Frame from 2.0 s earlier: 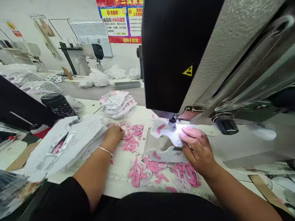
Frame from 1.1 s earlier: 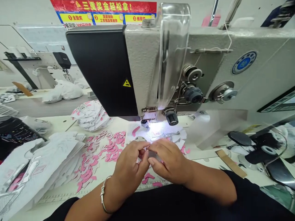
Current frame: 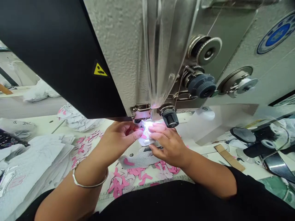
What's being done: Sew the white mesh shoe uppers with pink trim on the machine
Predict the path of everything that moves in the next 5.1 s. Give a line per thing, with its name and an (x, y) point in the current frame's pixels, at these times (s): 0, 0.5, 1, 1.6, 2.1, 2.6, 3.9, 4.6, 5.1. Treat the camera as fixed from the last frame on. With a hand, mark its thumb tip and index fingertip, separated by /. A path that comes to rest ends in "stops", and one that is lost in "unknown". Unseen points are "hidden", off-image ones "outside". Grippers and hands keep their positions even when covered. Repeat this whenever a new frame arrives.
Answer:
white mesh shoe upper: (147, 145) (146, 141) (147, 143) (145, 145) (146, 142) (148, 141) (149, 137) (148, 136) (148, 135)
curved pink trim piece: (143, 136) (144, 137) (144, 138) (143, 137) (145, 135) (146, 134) (147, 130) (147, 127) (146, 126)
left hand: (143, 130)/(137, 131) (142, 132)/(139, 134) (143, 133)/(138, 135) (143, 133)/(138, 135) (145, 130)/(140, 133) (147, 132)/(145, 130) (146, 132)/(144, 127) (138, 136)/(137, 135) (136, 134)/(133, 138)
right hand: (153, 144)/(149, 138) (154, 139)/(149, 137) (154, 141)/(147, 140) (153, 141)/(145, 140) (158, 134)/(148, 137) (161, 133)/(152, 139) (160, 131)/(151, 133) (159, 131)/(150, 131) unknown

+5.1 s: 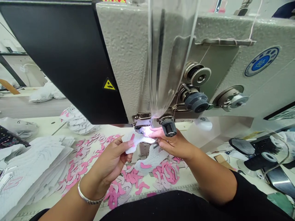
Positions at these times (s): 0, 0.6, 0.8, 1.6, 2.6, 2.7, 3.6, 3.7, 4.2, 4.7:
white mesh shoe upper: (147, 141) (146, 144) (146, 146) (144, 156) (143, 157) (142, 157) (141, 146) (141, 145) stops
left hand: (135, 140)/(132, 144) (134, 131)/(130, 135) (134, 129)/(128, 134) (144, 136)/(144, 137) (144, 131)/(143, 133) (145, 130)/(144, 133) (141, 140)/(138, 141) (142, 138)/(140, 138) (102, 144)/(101, 145) (115, 147)/(114, 149)

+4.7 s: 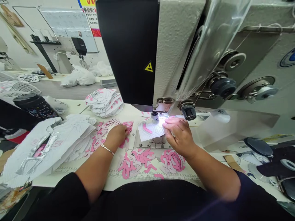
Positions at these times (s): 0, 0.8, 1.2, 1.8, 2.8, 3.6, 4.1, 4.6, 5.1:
white mesh shoe upper: (155, 128) (155, 128) (156, 128) (164, 122) (158, 132) stops
curved pink trim piece: (127, 130) (119, 122) (146, 123) (160, 132) (159, 128) (158, 127) (159, 128) (159, 128) (160, 126)
left hand: (128, 131)/(127, 133) (124, 123)/(122, 119) (150, 126)/(146, 121) (159, 130)/(158, 132) (159, 124)/(153, 126) (159, 123)/(152, 126) (159, 126)/(153, 126) (159, 125)/(154, 124) (161, 124)/(157, 123)
right hand: (167, 129)/(163, 127) (166, 129)/(163, 126) (166, 131)/(163, 128) (168, 136)/(164, 134) (168, 134)/(162, 130) (168, 134)/(161, 129) (168, 133)/(165, 128) (168, 133)/(161, 129) (170, 129)/(162, 127)

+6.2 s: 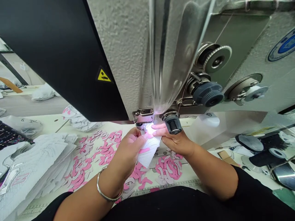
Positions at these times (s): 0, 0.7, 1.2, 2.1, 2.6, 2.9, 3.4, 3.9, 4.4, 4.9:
white mesh shoe upper: (148, 146) (146, 142) (146, 135) (147, 133) (146, 132) (143, 136) (146, 149) (142, 155) (147, 153) (146, 155)
curved pink trim piece: (148, 135) (149, 132) hidden hidden hidden (143, 130) (136, 149) (143, 160) (146, 159) (144, 161)
curved pink trim piece: hidden hidden hidden hidden hidden hidden hidden hidden (79, 184) (86, 178)
left hand: (151, 135)/(145, 138) (147, 133)/(145, 132) (141, 127)/(137, 127) (139, 125)/(136, 130) (137, 125)/(132, 134) (136, 145)/(136, 143) (127, 140)/(127, 135) (133, 152)/(131, 154) (78, 191)/(80, 189) (85, 184)/(86, 184)
right hand: (163, 135)/(151, 138) (160, 136)/(151, 135) (156, 148)/(149, 139) (153, 144)/(148, 140) (156, 143)/(148, 136) (154, 144)/(153, 141) (155, 145)/(152, 145) (157, 144)/(149, 139) stops

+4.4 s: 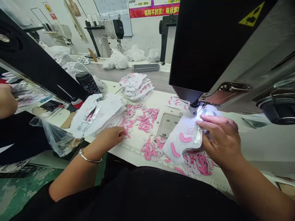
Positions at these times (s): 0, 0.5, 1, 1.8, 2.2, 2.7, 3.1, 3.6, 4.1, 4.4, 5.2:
white mesh shoe upper: (188, 134) (188, 134) (187, 132) (209, 120) (191, 132) (189, 134) (189, 135) (188, 135) (188, 135) (186, 133) (191, 130)
curved pink trim piece: (125, 133) (129, 131) (144, 132) (199, 136) (190, 119) (194, 122) (194, 122) (193, 123) (194, 123) (195, 121) (198, 118)
right hand: (201, 129)/(197, 123) (201, 129)/(198, 123) (202, 128)/(196, 123) (205, 140)/(198, 145) (204, 127)/(200, 121) (200, 129)/(198, 125) (200, 129)/(198, 125) (203, 129)/(196, 124) (201, 131)/(196, 125) (202, 130)/(197, 125) (204, 127)/(198, 120)

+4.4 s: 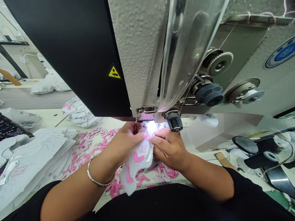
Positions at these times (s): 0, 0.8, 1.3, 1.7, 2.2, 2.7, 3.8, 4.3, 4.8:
white mesh shoe upper: (141, 153) (143, 149) (144, 149) (142, 148) (140, 143) (139, 139) (141, 143) (142, 145) (142, 146)
curved pink trim piece: hidden hidden hidden hidden (150, 158) (142, 157) hidden hidden hidden
curved pink trim piece: (138, 158) (139, 154) (140, 153) (139, 150) (132, 142) (129, 133) hidden hidden hidden
curved pink trim piece: (147, 137) (148, 133) (148, 132) (148, 131) hidden hidden hidden hidden hidden
left hand: (148, 134)/(145, 130) (153, 133)/(149, 132) (150, 132)/(146, 131) (145, 136)/(142, 133) (131, 140)/(129, 136) unknown
right hand: (156, 142)/(150, 140) (156, 139)/(149, 135) (156, 138)/(150, 135) (155, 139)/(149, 134) (152, 140)/(149, 133) (154, 137)/(150, 132) (150, 141)/(148, 133) (152, 141)/(149, 135) (152, 140)/(149, 133)

